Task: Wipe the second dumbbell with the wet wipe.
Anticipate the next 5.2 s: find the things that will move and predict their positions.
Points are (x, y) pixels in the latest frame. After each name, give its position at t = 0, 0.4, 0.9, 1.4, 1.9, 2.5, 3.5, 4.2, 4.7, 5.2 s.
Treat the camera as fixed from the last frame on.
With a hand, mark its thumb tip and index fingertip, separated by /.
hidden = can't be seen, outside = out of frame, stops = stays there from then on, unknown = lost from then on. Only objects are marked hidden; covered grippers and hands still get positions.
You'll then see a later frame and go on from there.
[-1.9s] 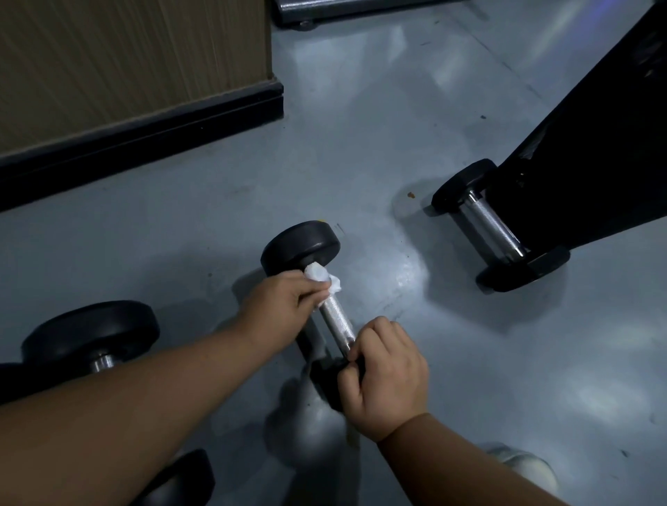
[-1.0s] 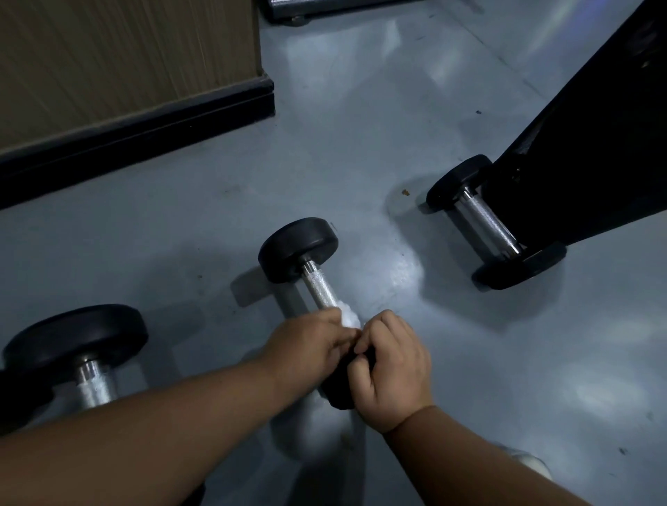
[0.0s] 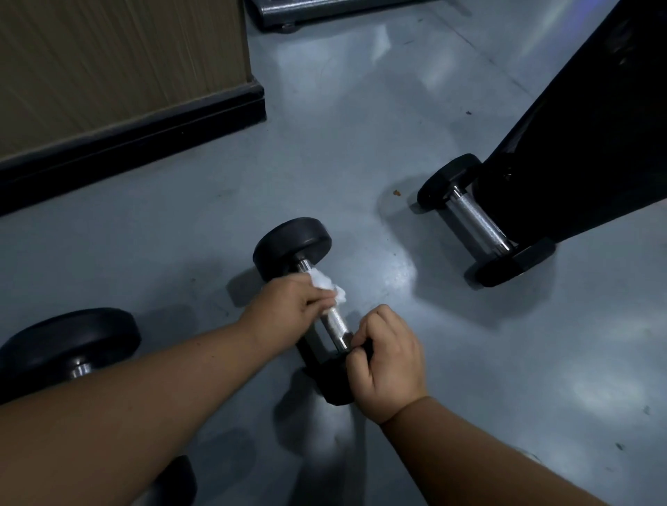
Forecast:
white wet wipe: (327, 286) (328, 283) (317, 273) (329, 291) (343, 314) (325, 273) (345, 281) (358, 300) (362, 291) (341, 262)
black round dumbbell with chrome handle: (326, 308) (328, 307) (327, 307) (327, 307) (328, 301) (333, 302) (342, 296) (345, 291) (346, 286) (350, 290)
left hand: (334, 301)/(337, 293) (342, 297)/(344, 287) (327, 281)/(331, 272) (343, 307)/(345, 303) (354, 337)/(364, 319) (337, 288)/(344, 277) (359, 295)/(363, 291) (373, 336)/(351, 328) (378, 310)/(379, 303) (350, 277)/(357, 269)
right hand: (360, 348)/(360, 345) (347, 339)/(358, 347) (355, 343)/(362, 349) (356, 341)/(363, 347) (359, 337)/(365, 345) (368, 333)/(369, 340) (387, 321)/(385, 330) (355, 344)/(363, 342) (367, 337)/(375, 338) (371, 336)/(380, 338)

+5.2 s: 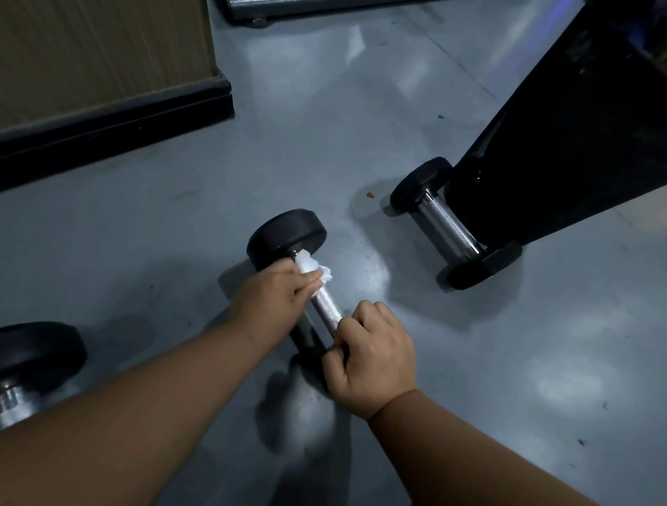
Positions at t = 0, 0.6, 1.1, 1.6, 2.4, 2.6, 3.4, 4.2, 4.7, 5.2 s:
white wet wipe: (312, 266) (339, 298) (339, 289) (321, 262) (320, 258) (346, 299) (336, 270) (353, 284) (356, 285) (338, 259)
black round dumbbell with chrome handle: (320, 296) (320, 291) (323, 289) (328, 290) (331, 288) (328, 287) (337, 289) (341, 276) (341, 275) (344, 281)
left hand: (321, 282)/(328, 273) (350, 318)/(326, 324) (347, 305)/(341, 309) (326, 279)/(335, 272) (325, 272)/(331, 261) (349, 322)/(355, 314) (350, 284)/(351, 279) (359, 309)/(355, 303) (363, 316)/(365, 310) (351, 271)/(354, 267)
right hand: (341, 343)/(351, 346) (343, 340)/(349, 342) (348, 339)/(353, 339) (353, 336)/(358, 337) (359, 333)/(365, 335) (359, 333)/(364, 334) (369, 318)/(371, 328) (363, 324)/(373, 324) (364, 322)/(375, 324) (369, 321)/(378, 323)

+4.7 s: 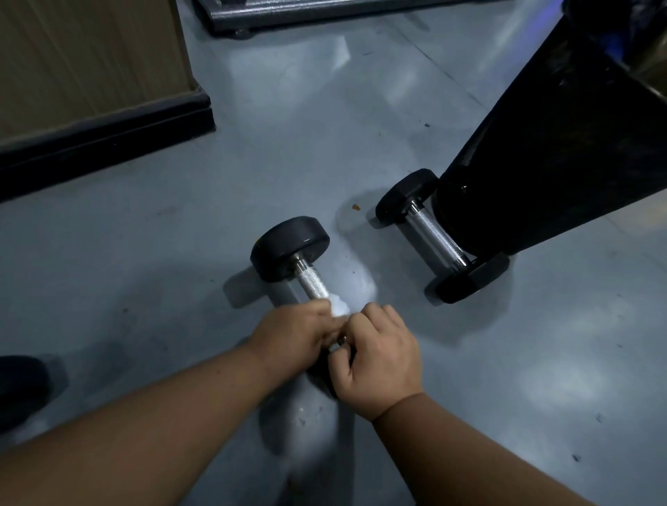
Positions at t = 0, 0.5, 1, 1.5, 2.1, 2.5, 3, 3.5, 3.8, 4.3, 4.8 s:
white wet wipe: (339, 306) (321, 277) (318, 271) (337, 288) (335, 272) (372, 301) (362, 294) (341, 258) (363, 286) (338, 255) (366, 277)
black round dumbbell with chrome handle: (322, 296) (325, 304) (327, 303) (332, 297) (346, 295) (351, 290) (351, 283) (356, 283) (355, 280) (362, 281) (367, 276)
left hand: (345, 339)/(348, 331) (333, 290)/(338, 285) (329, 285)/(334, 278) (354, 314)/(344, 305) (343, 286)/(350, 278) (374, 305)/(373, 300) (358, 310)/(354, 315) (351, 273)/(358, 264) (364, 300)/(365, 302) (346, 263)/(347, 255) (374, 295)/(368, 297)
right hand: (347, 345)/(358, 347) (351, 344)/(361, 346) (355, 340)/(365, 344) (361, 332)/(370, 338) (377, 323)/(382, 328) (381, 297)/(397, 315) (361, 325)/(370, 334) (369, 322)/(377, 332) (366, 323)/(373, 331) (373, 319)/(382, 328) (385, 308)/(391, 321)

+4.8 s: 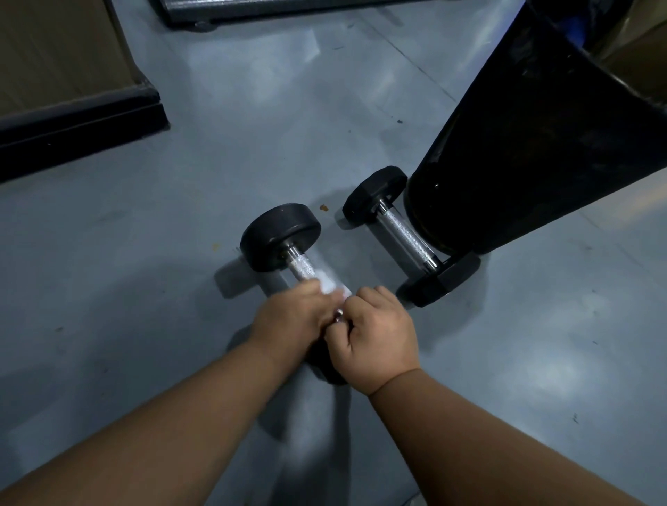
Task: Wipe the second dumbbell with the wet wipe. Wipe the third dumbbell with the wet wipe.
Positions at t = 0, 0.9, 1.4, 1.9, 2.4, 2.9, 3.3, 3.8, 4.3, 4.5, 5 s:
white wet wipe: (328, 284) (349, 283) (350, 272) (355, 275) (347, 250) (351, 250) (339, 271) outside outside outside outside
black round dumbbell with chrome handle: (317, 286) (339, 277) (351, 267) (344, 265) (355, 266) (360, 266) (352, 273) (240, 314) stops
left hand: (334, 303)/(332, 305) (355, 296)/(361, 289) (352, 280)/(348, 291) (358, 285)/(357, 289) (364, 262)/(365, 261) (367, 261)/(366, 257) (343, 284)/(347, 276) outside outside outside outside
right hand: (345, 317)/(352, 331) (372, 284)/(383, 302) (356, 299)/(367, 308) (355, 298)/(364, 307) (373, 286)/(383, 299) (382, 281)/(391, 293) (381, 283)/(393, 294) (107, 438)/(141, 438) outside outside outside

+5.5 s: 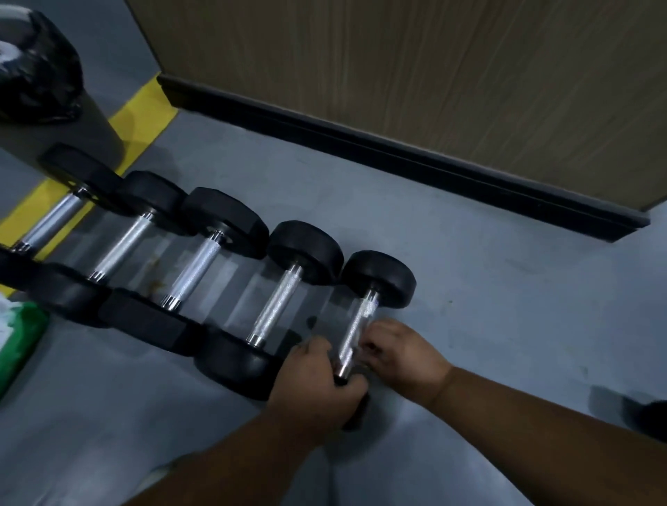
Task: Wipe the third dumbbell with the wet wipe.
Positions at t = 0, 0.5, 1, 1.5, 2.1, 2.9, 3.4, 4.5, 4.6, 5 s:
white wet wipe: (360, 344) (346, 334) (364, 306) (358, 307) (351, 307) (336, 338) (337, 339) (339, 339) (356, 300) (357, 300)
left hand: (357, 370)/(332, 357) (340, 363)/(330, 357) (337, 367)/(332, 368) stops
right hand: (354, 348)/(362, 349) (349, 344)/(349, 344) (361, 322)/(357, 315) (343, 366)/(332, 357) (355, 319)/(354, 316) (346, 346)/(338, 342) (351, 343)/(342, 334) (355, 343)/(342, 330) (371, 310)/(366, 296) (371, 310)/(365, 296)

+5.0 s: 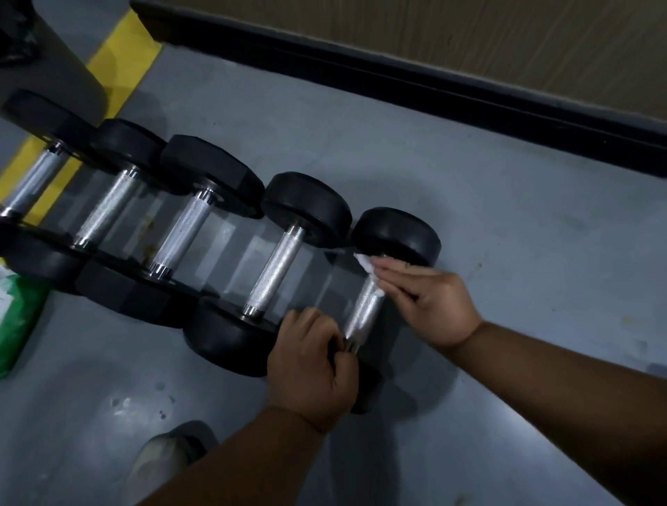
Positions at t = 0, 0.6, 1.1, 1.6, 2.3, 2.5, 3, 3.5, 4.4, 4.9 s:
white wet wipe: (366, 265) (346, 305) (371, 276) (360, 318) (378, 288) (368, 316) (384, 279) (380, 289) (374, 308) (390, 286)
black round dumbbell with chrome handle: (368, 302) (370, 295) (376, 306) (392, 303) (393, 312) (394, 306) (390, 313) (394, 307) (397, 310) (400, 315)
left hand: (335, 349)/(332, 352) (336, 347)/(332, 348) (356, 357)/(349, 360) (388, 370)/(375, 373) (367, 355)/(362, 360) (365, 352)/(361, 356) (370, 354)/(363, 359) (374, 359)/(369, 361) (380, 360)/(373, 363) (388, 366)/(378, 369)
right hand: (383, 277)/(375, 260) (366, 312)/(351, 294) (384, 276)/(377, 264) (380, 329)/(368, 311) (391, 305)/(381, 292) (381, 318)/(371, 306) (401, 290)/(392, 274) (384, 348)/(368, 335) (393, 319)/(380, 308) (410, 295)/(402, 280)

